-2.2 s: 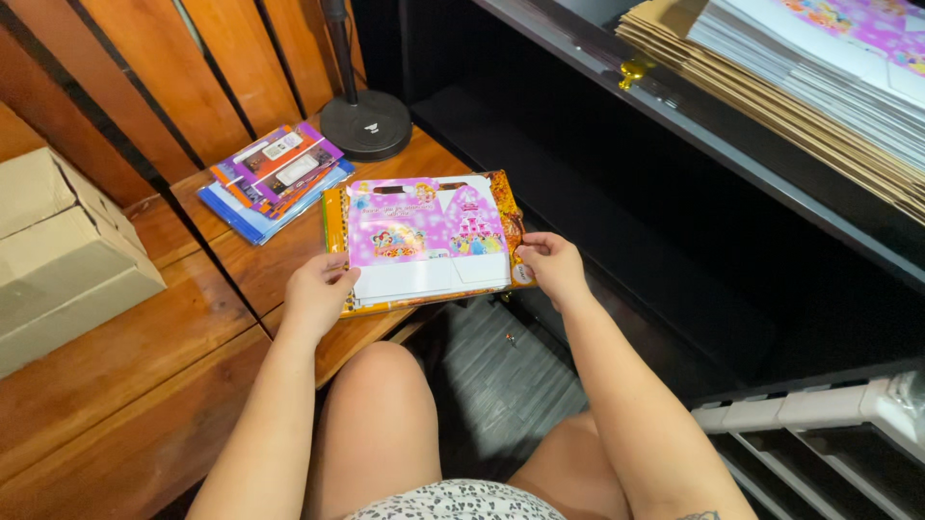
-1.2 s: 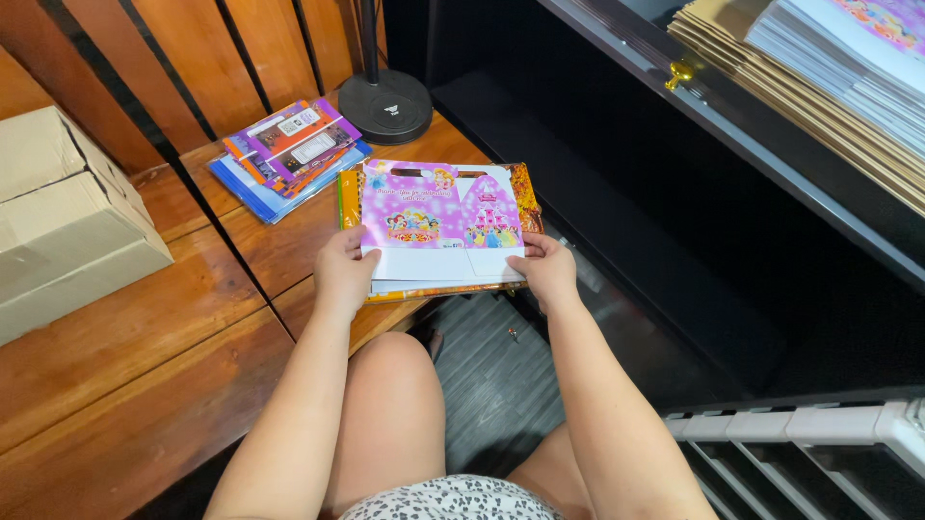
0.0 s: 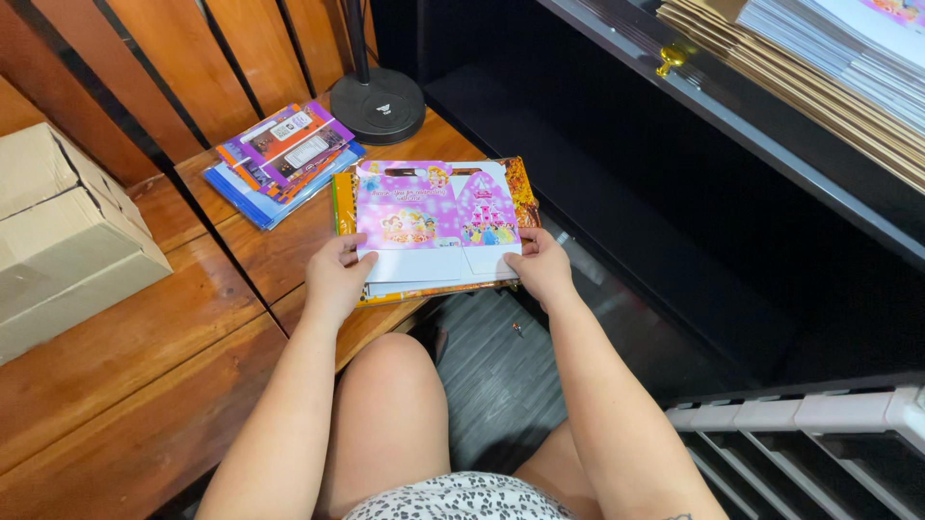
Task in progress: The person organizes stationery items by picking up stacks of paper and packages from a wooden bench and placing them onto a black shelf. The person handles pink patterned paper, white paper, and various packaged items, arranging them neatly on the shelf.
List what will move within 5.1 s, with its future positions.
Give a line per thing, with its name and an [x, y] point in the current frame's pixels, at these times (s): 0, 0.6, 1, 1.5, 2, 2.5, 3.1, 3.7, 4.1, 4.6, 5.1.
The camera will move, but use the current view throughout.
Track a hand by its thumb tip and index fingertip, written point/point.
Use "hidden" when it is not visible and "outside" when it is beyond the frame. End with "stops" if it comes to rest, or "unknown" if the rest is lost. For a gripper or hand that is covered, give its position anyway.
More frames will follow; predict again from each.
pink princess-patterned flat paper box: [435, 222] [436, 223] [438, 221] [438, 195] [560, 49] outside outside [895, 11] stops
left hand: [376, 256]/[363, 237] [376, 257]/[363, 237] [375, 253]/[362, 237] [367, 233]/[347, 209] [452, 201]/[420, 66] outside outside outside outside outside outside
right hand: [505, 258]/[518, 237] [506, 259]/[519, 237] [506, 254]/[518, 231] [522, 226]/[533, 198] [777, 144]/[785, 90] outside outside outside outside outside outside

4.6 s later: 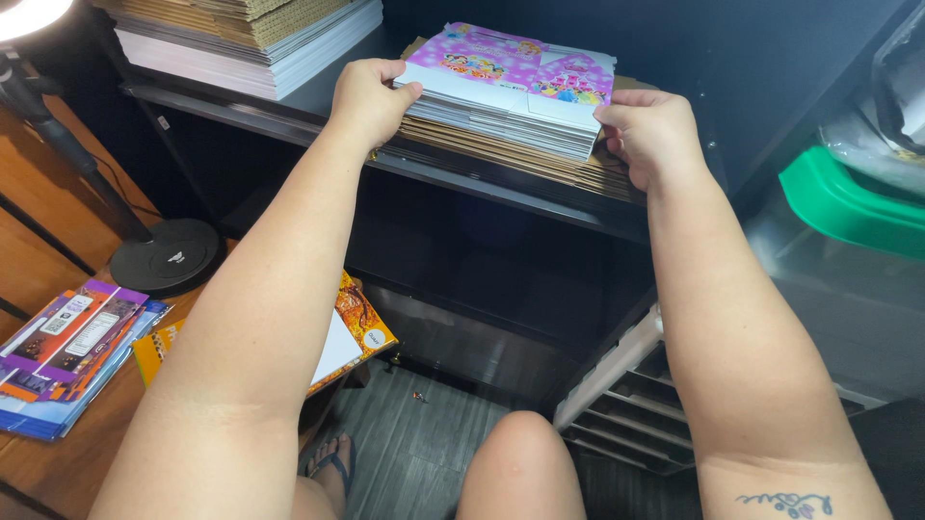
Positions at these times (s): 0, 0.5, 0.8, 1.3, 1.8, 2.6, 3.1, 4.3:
plain white paper stack: [335, 347] [335, 347] [335, 347] [335, 347] [335, 347] [240, 370] [234, 356] [232, 352]
left hand: [421, 87]/[402, 66] [415, 87]/[402, 68] [415, 87]/[403, 66] [350, 113]/[345, 74] [186, 372]/[169, 357] [206, 411]/[175, 404] [209, 390]/[189, 386] [199, 400]/[184, 390]
right hand: [596, 110]/[601, 99] [599, 111]/[599, 100] [599, 112]/[599, 98] [601, 96]/[633, 65] [372, 262]/[373, 241] [342, 343]/[353, 320] [330, 339]/[338, 317] [326, 346]/[339, 315]

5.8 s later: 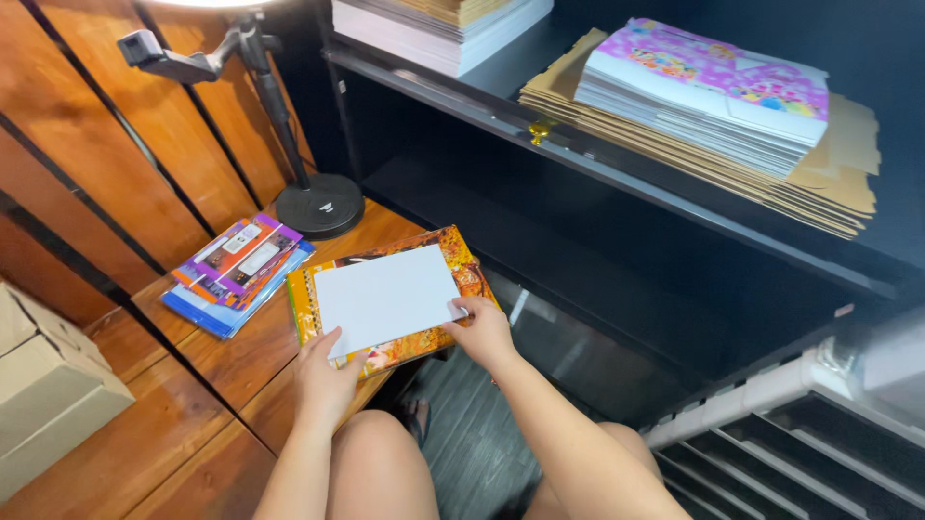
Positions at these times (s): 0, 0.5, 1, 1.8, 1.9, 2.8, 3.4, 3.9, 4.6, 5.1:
plain white paper stack: [390, 299] [386, 300] [477, 162] [732, 50] [733, 51] [727, 76] [724, 74] [730, 78] [729, 101] [729, 101]
left hand: [364, 354]/[338, 331] [336, 351]/[310, 333] [370, 244]/[338, 216] [603, 64]/[598, 38] [610, 63]/[605, 35] [612, 78]/[612, 57] [608, 86]/[607, 74] [613, 101]/[615, 72] [392, 308]/[383, 288] [293, 382]/[285, 371]
right hand: [444, 326]/[455, 302] [449, 310]/[452, 293] [586, 204]/[604, 179] [795, 122]/[827, 107] [793, 124]/[824, 110] [785, 136]/[808, 125] [790, 139]/[807, 131] [793, 142]/[805, 134] [732, 241]/[743, 231] [563, 275]/[565, 265]

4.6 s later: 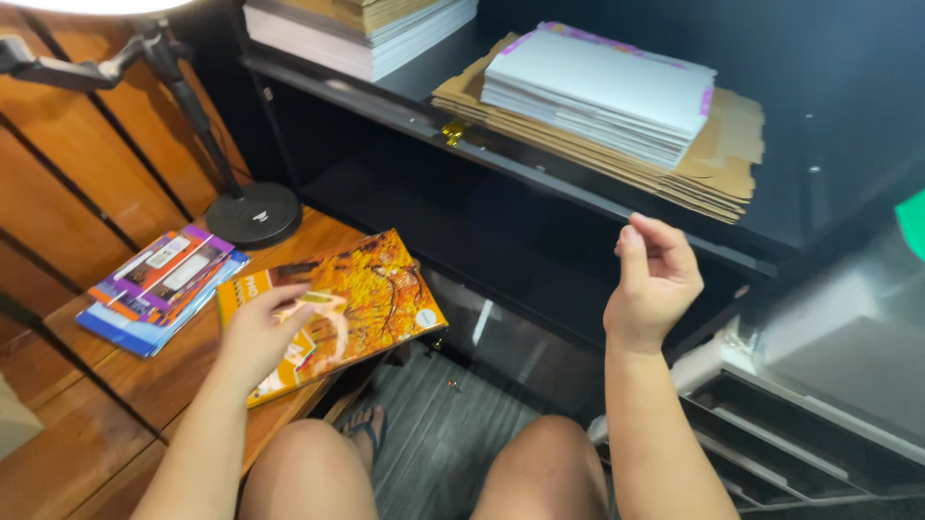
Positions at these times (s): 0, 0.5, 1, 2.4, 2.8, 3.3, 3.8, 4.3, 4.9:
orange A4 photo paper pack: [332, 313] [332, 313] [298, 309] [299, 314] [305, 313] [315, 314] [354, 302] [532, 277] [574, 311]
left hand: [316, 307]/[308, 287] [221, 388]/[214, 377] [246, 373]/[242, 365] [242, 378]/[235, 382] [239, 377]/[232, 381] [246, 384]/[239, 382] [271, 360]/[263, 351] [447, 285]/[440, 279] [490, 298]/[483, 298]
right hand: [626, 227]/[634, 217] [489, 267]/[490, 257] [437, 312]/[448, 300] [424, 330]/[428, 334] [423, 333]/[424, 332] [424, 333]/[426, 329] [455, 334]/[457, 323] [607, 357]/[610, 347] [634, 394]/[636, 389]

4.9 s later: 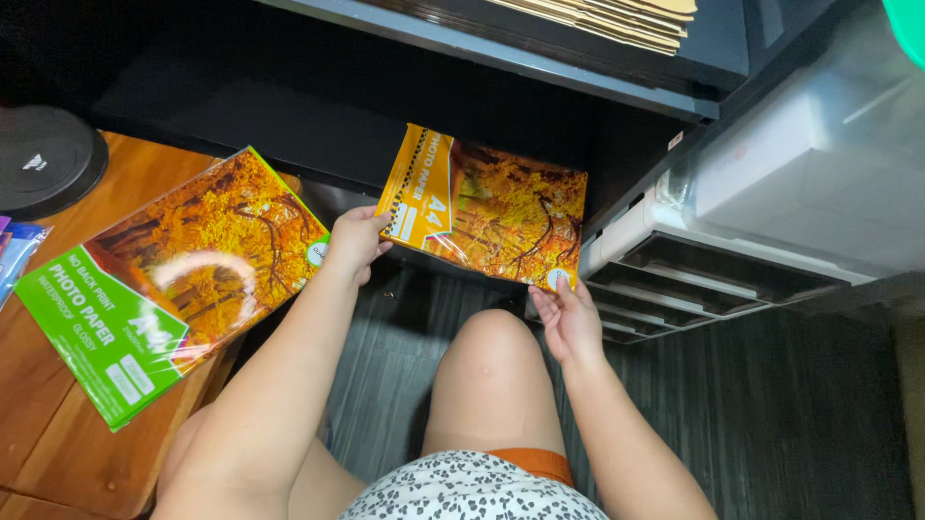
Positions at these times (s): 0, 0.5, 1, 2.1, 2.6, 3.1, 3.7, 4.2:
orange A4 photo paper pack: [486, 207] [489, 195] [494, 169] stops
left hand: [391, 211]/[384, 212] [388, 211]/[385, 219] [401, 192]/[392, 202] [249, 239]/[243, 234] [64, 392]/[62, 389] [110, 381]/[90, 374] [79, 396]/[62, 385] [105, 394]/[89, 387]
right hand: [561, 275]/[562, 269] [556, 264]/[552, 269] [564, 235]/[559, 239] [476, 235]/[479, 235] [336, 236]/[344, 231] [329, 251]/[330, 251] stops

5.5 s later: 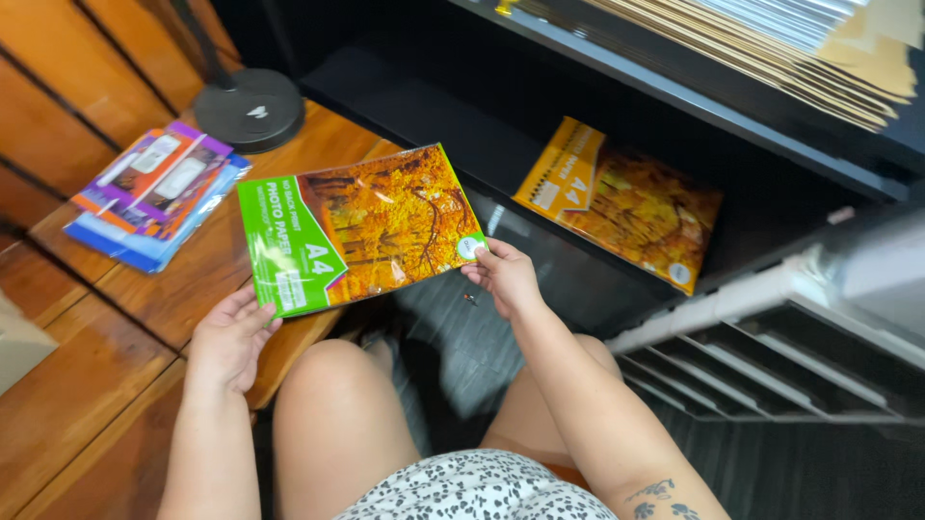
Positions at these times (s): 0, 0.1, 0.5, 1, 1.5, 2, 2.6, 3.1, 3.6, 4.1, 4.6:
green A4 photo paper pack: [361, 230] [374, 223] [519, 196] [595, 219] [594, 229] [598, 217] [606, 198] stops
left hand: [276, 308]/[262, 285] [286, 298]/[271, 275] [415, 236]/[409, 209] [494, 220]/[494, 206] [493, 228]/[490, 219] [505, 219]/[498, 208] [518, 199]/[512, 180] [522, 193]/[511, 180] [525, 193]/[516, 183] [513, 213]/[504, 202] [282, 284]/[277, 267]
right hand: [477, 248]/[476, 240] [493, 250]/[492, 241] [617, 280]/[619, 269] [673, 310]/[673, 302] [656, 317]/[659, 317] [666, 301]/[664, 308] [667, 287]/[663, 290] [673, 272]/[665, 275] [681, 266]/[667, 275] [657, 271]/[634, 277] [542, 296]/[546, 293]

